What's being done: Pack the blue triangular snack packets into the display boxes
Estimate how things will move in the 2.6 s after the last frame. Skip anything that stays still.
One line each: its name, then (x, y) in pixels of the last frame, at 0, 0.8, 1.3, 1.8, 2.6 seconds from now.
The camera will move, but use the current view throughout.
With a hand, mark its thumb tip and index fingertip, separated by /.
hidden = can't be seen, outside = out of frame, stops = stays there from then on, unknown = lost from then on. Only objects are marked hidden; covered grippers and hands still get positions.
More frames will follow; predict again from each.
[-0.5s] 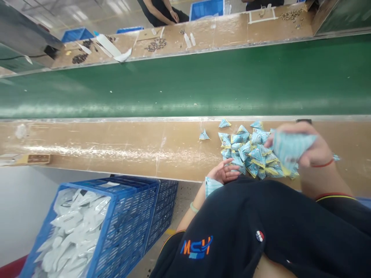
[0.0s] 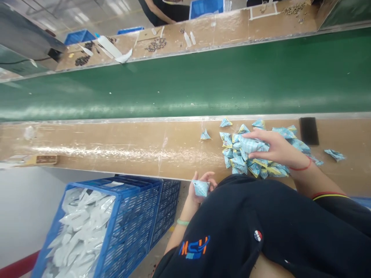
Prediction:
blue triangular snack packet: (201, 188) (249, 144) hidden hidden hidden
left hand: (197, 171)/(212, 176) (207, 155)/(210, 155) (198, 135)/(194, 133) (207, 147)/(200, 146) (289, 192)/(287, 185)
right hand: (247, 156)/(241, 135) (252, 158)/(242, 137) (248, 131)/(251, 115) outside (292, 196)/(287, 186)

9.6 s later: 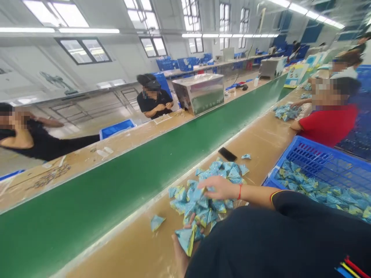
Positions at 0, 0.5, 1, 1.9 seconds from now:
handful of blue triangular snack packets: (187, 239) (193, 237) (206, 228) (209, 223)
left hand: (176, 232)/(186, 223) (179, 233)/(197, 220) (194, 221)/(202, 216) (200, 231)/(203, 215)
right hand: (205, 199)/(198, 196) (200, 207)/(191, 190) (204, 201)/(198, 188) (205, 195)/(199, 186)

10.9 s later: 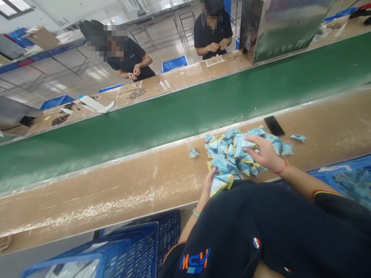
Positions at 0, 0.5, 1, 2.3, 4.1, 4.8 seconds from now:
blue triangular snack packet: hidden hidden hidden (239, 152) (247, 135) (244, 133)
right hand: (248, 150)/(246, 139) (231, 158)/(230, 143) (230, 167)/(226, 165) (239, 147)/(238, 151) (257, 131)/(252, 131) (245, 139)/(254, 146)

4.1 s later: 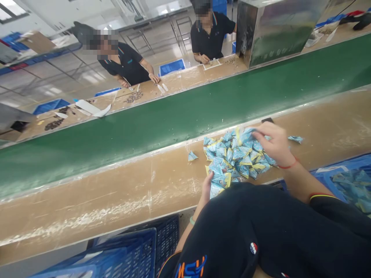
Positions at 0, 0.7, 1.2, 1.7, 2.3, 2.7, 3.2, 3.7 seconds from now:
blue triangular snack packet: (246, 136) (243, 134) (238, 142) hidden hidden hidden hidden hidden
blue triangular snack packet: hidden hidden hidden (227, 177) (227, 178) (227, 178) (241, 144) (243, 144)
left hand: (214, 170)/(221, 168) (215, 171)/(222, 167) (215, 169)/(222, 166) (218, 171)/(223, 164) (217, 175)/(226, 171) (221, 180)/(224, 165) (217, 174)/(225, 174) (216, 186)/(223, 185)
right hand: (256, 131)/(251, 131) (245, 140)/(253, 147) (233, 146)/(232, 141) (236, 147)/(235, 138) (236, 146)/(239, 134) (229, 185)/(226, 175) (241, 153)/(240, 142) (244, 149)/(244, 139)

